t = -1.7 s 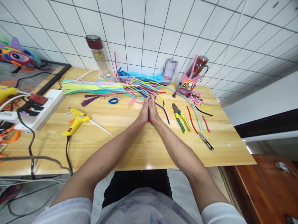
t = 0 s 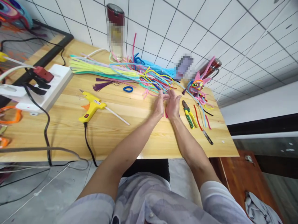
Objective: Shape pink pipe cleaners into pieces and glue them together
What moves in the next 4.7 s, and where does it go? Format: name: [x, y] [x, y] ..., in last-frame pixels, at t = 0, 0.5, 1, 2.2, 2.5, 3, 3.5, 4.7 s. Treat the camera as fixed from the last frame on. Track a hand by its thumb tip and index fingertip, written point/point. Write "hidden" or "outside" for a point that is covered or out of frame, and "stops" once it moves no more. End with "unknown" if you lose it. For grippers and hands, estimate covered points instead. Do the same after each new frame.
pink triangular pipe cleaner piece: [167, 114] [167, 114] [167, 114] [167, 114] [167, 114] [175, 108] [183, 102] [172, 105]
left hand: [158, 89]/[169, 96] [143, 79]/[159, 87] [140, 81]/[153, 89] [155, 85]/[162, 96] [166, 92]/[164, 99] [170, 94]/[168, 99] [172, 111]/[169, 113] [160, 104]/[153, 105]
right hand: [183, 94]/[170, 88] [196, 92]/[178, 81] [158, 91]/[153, 84] [183, 96]/[171, 92] [169, 104]/[172, 107] [172, 108]/[175, 107] [183, 100]/[180, 102] [171, 103]/[170, 101]

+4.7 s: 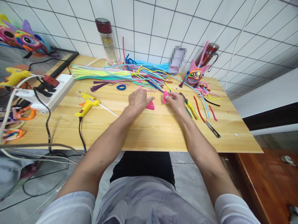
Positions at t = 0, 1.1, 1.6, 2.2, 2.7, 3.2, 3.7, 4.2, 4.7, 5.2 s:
pink triangular pipe cleaner piece: [165, 97] [171, 89] [187, 78] [192, 90] [182, 93] [154, 93] [154, 97] [157, 100] [160, 100] [162, 101]
pink triangular pipe cleaner piece: [150, 106] [164, 101] [164, 101] [164, 101] [164, 101] [163, 99] [162, 100] [159, 99] [162, 99] [164, 101]
left hand: [153, 98]/[145, 99] [158, 113]/[158, 116] [163, 124]/[158, 114] [191, 169]/[191, 162] [184, 127]/[175, 133] [155, 94]/[153, 96] [153, 96]/[151, 101] [156, 98]/[155, 104] [155, 97]/[154, 103] [156, 99]/[153, 107]
right hand: [164, 96]/[165, 95] [173, 91]/[174, 92] [189, 78]/[188, 83] [193, 92]/[193, 94] [184, 96]/[183, 98] [165, 95]/[165, 98] [162, 100]/[165, 101] [160, 99]/[158, 100] [162, 100]/[160, 97] [164, 100]/[162, 97]

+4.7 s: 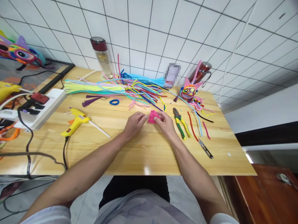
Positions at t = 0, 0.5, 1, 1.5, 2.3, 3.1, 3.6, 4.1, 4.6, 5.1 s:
pink triangular pipe cleaner piece: [153, 117] [155, 118] [155, 118] [185, 104] [180, 108] stops
pink triangular pipe cleaner piece: [155, 116] [157, 118] [157, 118] [186, 104] [181, 109] stops
short pink pipe cleaner: [206, 130] [206, 130] [206, 130] [206, 130] [206, 130] [156, 114] [151, 118] [150, 120] stops
left hand: [147, 116]/[146, 120] [147, 118]/[144, 125] [148, 119]/[144, 126] [149, 119]/[147, 125] [150, 120]/[147, 126] [150, 116]/[150, 114] [146, 121]/[146, 121] [147, 124]/[148, 123] stops
right hand: [154, 117]/[153, 113] [157, 117]/[155, 113] [157, 117]/[155, 113] [186, 103]/[187, 102] [210, 122]/[209, 123] [160, 119]/[157, 119] [156, 120]/[152, 121] [150, 122]/[149, 123] [151, 122]/[149, 123] [149, 124]/[148, 124]

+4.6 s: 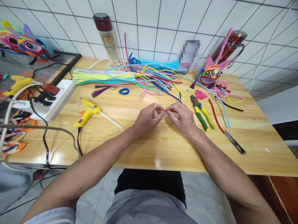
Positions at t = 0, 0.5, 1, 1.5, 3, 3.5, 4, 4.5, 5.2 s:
short pink pipe cleaner: [164, 111] [164, 112] [164, 111] [165, 110] [156, 113] [153, 120] [159, 123] [158, 122] [155, 120]
yellow and green pliers: [200, 111] [200, 111] [200, 111] [200, 111] [200, 111] [200, 111] [199, 109] [212, 103] [171, 112]
left hand: [163, 114]/[162, 111] [164, 112]/[162, 113] [162, 112]/[162, 112] [163, 109]/[162, 108] [159, 105]/[154, 105] [158, 106]/[153, 106] [163, 112]/[160, 112] [163, 110]/[162, 112] [163, 107]/[161, 110]
right hand: [168, 110]/[166, 112] [165, 113]/[164, 114] [165, 113]/[162, 114] [165, 114]/[163, 114] [159, 120]/[164, 126] [160, 117]/[164, 121] [197, 114]/[205, 110] [215, 104]/[206, 105] [168, 119]/[164, 121]

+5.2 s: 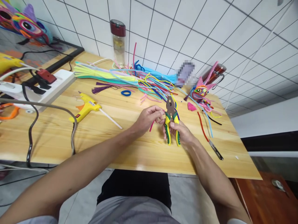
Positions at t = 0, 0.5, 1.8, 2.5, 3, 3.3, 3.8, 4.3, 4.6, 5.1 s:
short pink pipe cleaner: [152, 124] [154, 123] [163, 107] [162, 107] [155, 113] [159, 111] [163, 112] [168, 113] stops
yellow and green pliers: [172, 118] [164, 117] [169, 115] [174, 114] [172, 116] [172, 117] [173, 118] [173, 119] [172, 118] [171, 118]
right hand: [169, 124]/[163, 125] [162, 125]/[158, 120] [168, 128]/[165, 124] [170, 126]/[168, 118] [171, 126]/[173, 110] [171, 126]/[175, 109] [176, 127]/[177, 110] [172, 129]/[168, 124] [172, 132]/[168, 129] [169, 130]/[167, 128]

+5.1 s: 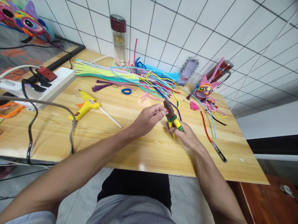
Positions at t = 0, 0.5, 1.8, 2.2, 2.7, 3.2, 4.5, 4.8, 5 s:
short pink pipe cleaner: [167, 112] [168, 113] [162, 109] [164, 111] [165, 114] [166, 116] [161, 115] [154, 123] [155, 124]
yellow and green pliers: [172, 118] [172, 117] [189, 121] [192, 125] stops
left hand: [167, 112]/[167, 116] [167, 113]/[166, 117] [165, 110]/[161, 114] [164, 114]/[163, 117] [161, 116]/[163, 118] [165, 117]/[164, 120] [165, 114]/[160, 117] [163, 113]/[160, 112] [162, 114]/[161, 110]
right hand: [170, 129]/[167, 127] [168, 128]/[165, 126] [187, 120]/[193, 120] [168, 112]/[164, 113] [167, 113]/[164, 115] [167, 113]/[167, 116] [230, 115]/[228, 124] [231, 173]/[232, 173] [231, 171]/[230, 170]

